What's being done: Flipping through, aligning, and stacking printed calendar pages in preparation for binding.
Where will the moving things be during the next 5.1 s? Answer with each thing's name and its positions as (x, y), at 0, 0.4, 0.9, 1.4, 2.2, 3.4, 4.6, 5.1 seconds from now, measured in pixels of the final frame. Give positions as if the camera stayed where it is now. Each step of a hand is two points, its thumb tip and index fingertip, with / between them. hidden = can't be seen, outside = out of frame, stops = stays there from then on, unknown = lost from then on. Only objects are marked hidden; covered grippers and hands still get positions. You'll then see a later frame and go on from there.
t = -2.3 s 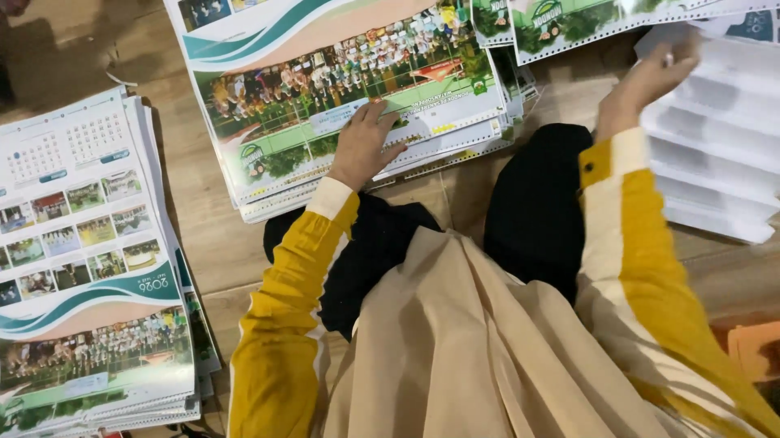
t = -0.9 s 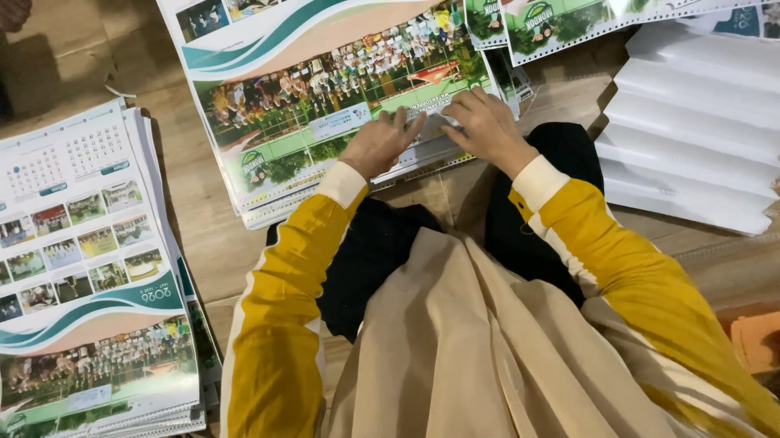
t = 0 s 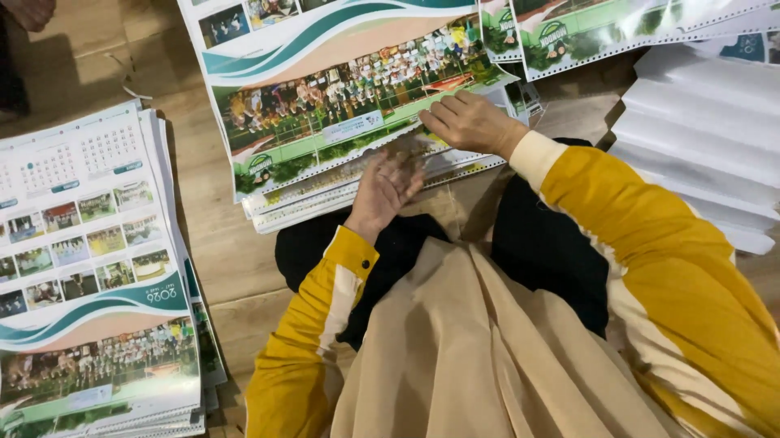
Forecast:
calendar pages with group photo and teal wave: (347, 79) (335, 54) outside outside outside (446, 125) (303, 83) (311, 84)
collated set of calendar pages: (609, 27) (627, 27) (617, 17) (621, 30) (621, 30) hidden hidden hidden
left hand: (387, 152)/(408, 156) (348, 118)/(340, 118) (218, 99)/(222, 95) outside outside (271, 200)/(280, 170) (218, 171)/(211, 156) (238, 180)/(208, 153)
right hand: (430, 122)/(424, 114) (586, 54)/(623, 48) (613, 40)/(620, 72) (635, 159)/(632, 138) (595, 93)/(592, 100) (667, 65)/(657, 72) unknown

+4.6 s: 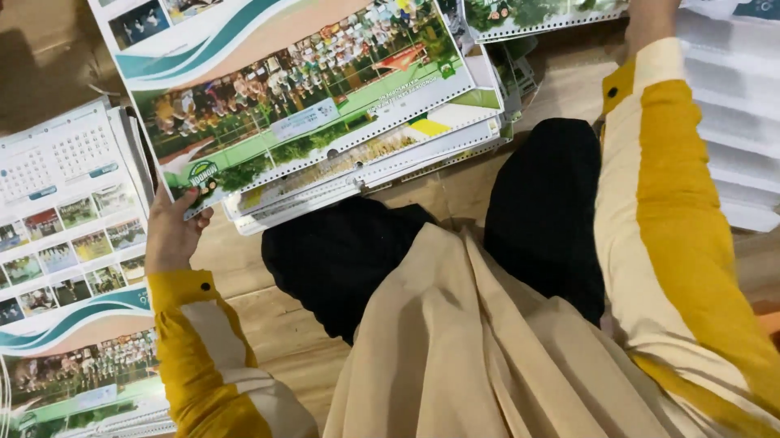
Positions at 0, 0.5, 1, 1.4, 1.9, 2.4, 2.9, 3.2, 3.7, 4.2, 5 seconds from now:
calendar pages with group photo and teal wave: (280, 79) (291, 77) (301, 79) (317, 85) (314, 102) (270, 99) (297, 89) (307, 92) (295, 75) (230, 67) (173, 70)
collated set of calendar pages: hidden hidden outside (533, 13) stops
left hand: (194, 189)/(185, 172) (218, 194)/(183, 167) (218, 207)/(187, 175) (224, 200)/(184, 175) (407, 174)/(398, 125) (349, 126)/(360, 107) (393, 146)/(384, 127) (397, 149)/(393, 123) (392, 131)/(382, 106) (323, 81)/(330, 59) (138, 46)/(175, 70)

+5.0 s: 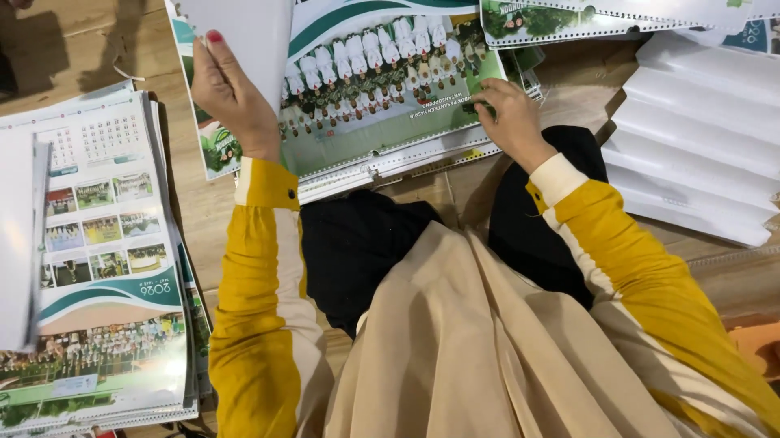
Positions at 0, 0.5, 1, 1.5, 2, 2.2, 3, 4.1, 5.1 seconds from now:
calendar pages with group photo and teal wave: (238, 67) (330, 86) (339, 89) (339, 91) (336, 91) (313, 92) (266, 83) (255, 72) (309, 68)
left hand: (213, 43)/(238, 67) (408, 135)/(413, 126) (427, 174)/(425, 155) (427, 182)/(428, 146) (413, 166)/(422, 150) (388, 145)/(392, 134) (339, 100)/(346, 95) (335, 60)/(324, 30) (394, 112)/(408, 88)
right hand: (480, 105)/(475, 98) (484, 95)/(472, 92) (556, 71)/(512, 63) (555, 87)/(509, 78) (549, 92)/(512, 115) (501, 111)/(512, 128) (496, 127)/(500, 148) (524, 105)/(514, 96) (512, 34)/(507, 35)

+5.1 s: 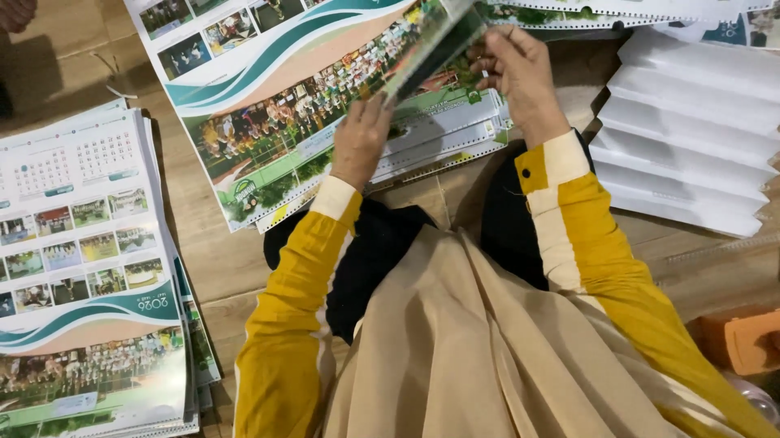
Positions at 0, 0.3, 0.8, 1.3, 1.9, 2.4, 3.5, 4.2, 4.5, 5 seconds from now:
calendar pages with group photo and teal wave: (292, 79) (200, 63) (226, 85) (278, 89) (288, 86) (206, 82) (216, 49) (291, 92) (290, 78) (278, 68)
left hand: (379, 119)/(391, 95) (231, 44)/(229, 32) (289, 59)/(294, 46) (363, 96)/(378, 76) (398, 124)/(395, 99) (266, 48)/(258, 35) (205, 46)/(193, 26) (372, 132)/(398, 107) (393, 128)/(403, 114) (375, 123)/(392, 101)
right hand: (486, 39)/(482, 40) (504, 99)/(501, 94) (501, 102)/(507, 95) (492, 87)/(495, 82) (498, 50)/(497, 54) (484, 98)/(480, 89) (482, 100)/(490, 78) (479, 102)/(472, 91) stops

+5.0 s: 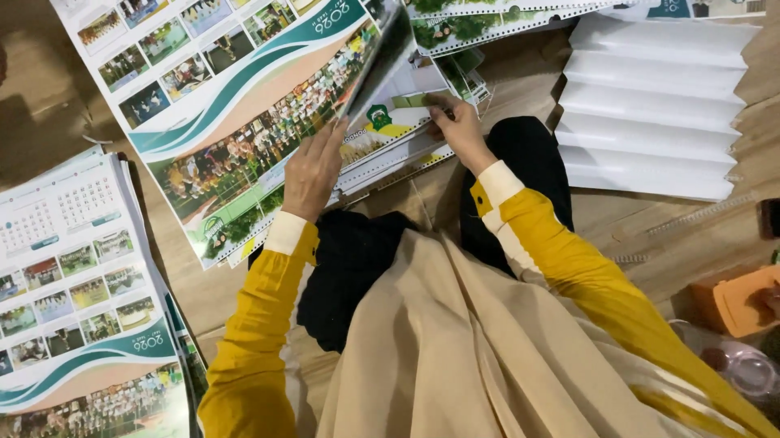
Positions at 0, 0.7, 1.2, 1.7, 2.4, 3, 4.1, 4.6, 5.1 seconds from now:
calendar pages with group photo and teal wave: (232, 103) (193, 116) (237, 113) (197, 126) (268, 145) (273, 133) outside outside (474, 10)
calendar sheet with group photo and teal wave: hidden hidden hidden hidden hidden hidden (283, 100) (259, 101) (276, 104)
left hand: (333, 143)/(345, 120) (285, 136)/(285, 113) (357, 169)/(369, 160) (273, 113)/(267, 87) (384, 188)/(393, 177) (366, 260)/(383, 247) (382, 180)/(365, 133) (330, 135)/(331, 126) (369, 154)/(370, 149)
right hand: (432, 105)/(426, 96) (427, 107)/(418, 105) (439, 131)/(431, 123) (431, 129)/(416, 112) (406, 146)/(410, 158) (412, 159)/(418, 133) outside unknown

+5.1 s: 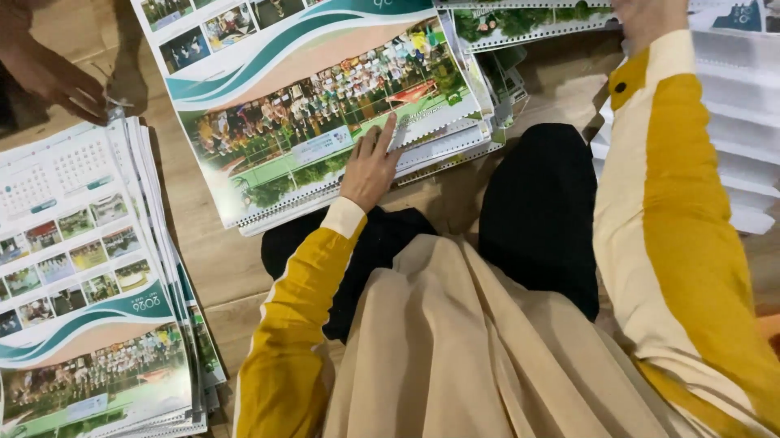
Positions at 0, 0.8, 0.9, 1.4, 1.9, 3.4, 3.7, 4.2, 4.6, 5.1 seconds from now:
calendar pages with group photo and teal wave: (524, 4) outside outside outside outside outside outside stops
calendar sheet with group photo and teal wave: (305, 91) (295, 91) (295, 79) (289, 57) (305, 6) stops
left hand: (397, 152)/(398, 147) (371, 130)/(386, 120) (383, 142)/(391, 135) (394, 149)/(395, 144) (400, 149)/(402, 140) (391, 146)/(395, 145) stops
right hand: outside (477, 118)/(482, 109) (469, 113)/(476, 103) (537, 70)/(529, 73) (630, 4)/(630, 20) (649, 20)/(670, 20) (694, 27)/(731, 6) (702, 19)/outside (704, 22)/outside (706, 23)/outside

